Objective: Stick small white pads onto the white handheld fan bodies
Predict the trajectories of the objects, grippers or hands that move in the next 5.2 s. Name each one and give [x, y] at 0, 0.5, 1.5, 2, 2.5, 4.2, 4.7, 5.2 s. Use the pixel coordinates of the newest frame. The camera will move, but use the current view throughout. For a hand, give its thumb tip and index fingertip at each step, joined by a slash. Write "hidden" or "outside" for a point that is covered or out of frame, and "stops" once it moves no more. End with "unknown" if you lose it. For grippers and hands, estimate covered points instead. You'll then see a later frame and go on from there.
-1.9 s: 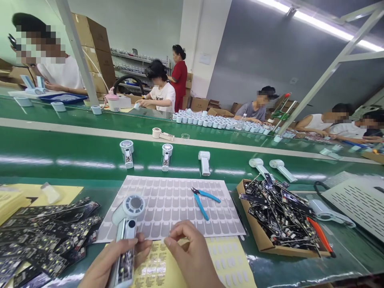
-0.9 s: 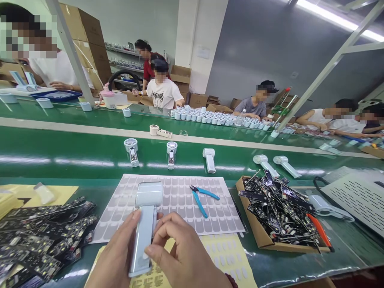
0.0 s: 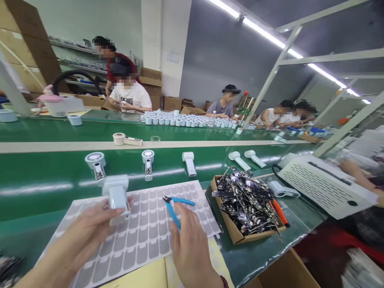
white handheld fan body: [118, 198] [131, 164] [128, 172] stops
white handheld fan body: [148, 163] [148, 163] hidden hidden [87, 275] outside outside hidden
left hand: [129, 205]/[128, 194] [136, 161]/[130, 157] unknown
right hand: [177, 221]/[174, 207] [204, 209]/[197, 194] [206, 206]/[201, 191] [210, 206]/[201, 195] outside/[99, 272] outside outside outside

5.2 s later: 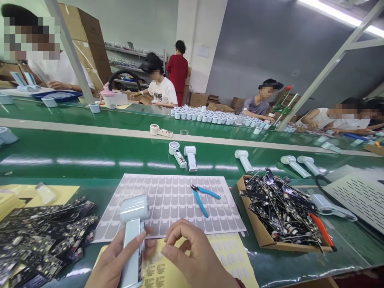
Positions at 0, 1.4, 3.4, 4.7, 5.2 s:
white handheld fan body: hidden [154, 151] [172, 158] stops
white handheld fan body: [177, 154] [177, 154] [134, 235] hidden hidden
right hand: [162, 255]/[166, 255] [235, 216]/[227, 192] [141, 279]/[153, 221] [166, 265]/[170, 267] [167, 269]/[170, 265]

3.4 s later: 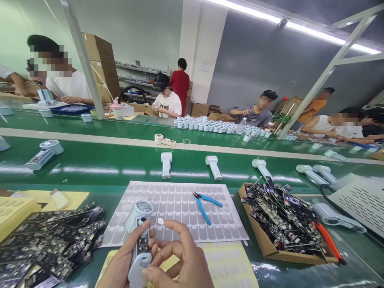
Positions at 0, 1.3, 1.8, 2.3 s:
right hand: [147, 281]/[158, 226] [169, 273]/[173, 274] [170, 277]/[173, 272] [150, 279]/[156, 275]

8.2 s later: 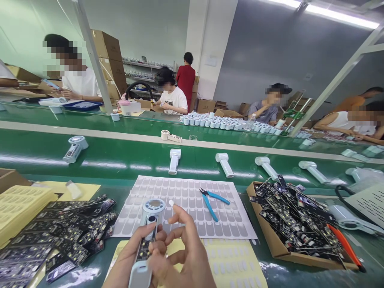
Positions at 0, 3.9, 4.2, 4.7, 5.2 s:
white handheld fan body: [147, 242] [145, 156] stops
white handheld fan body: [75, 149] hidden [135, 227] [129, 234] [135, 240]
small white pad: hidden [212, 171] [194, 183] [148, 215] hidden
right hand: [149, 253]/[172, 207] [206, 188]/[211, 177] unknown

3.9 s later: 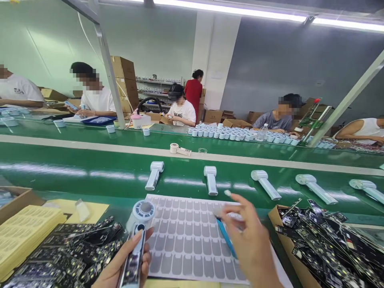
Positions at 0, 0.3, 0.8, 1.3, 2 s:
white handheld fan body: hidden [143, 268] [136, 279] outside outside
small white pad: [227, 193] [209, 209] [158, 253] hidden hidden

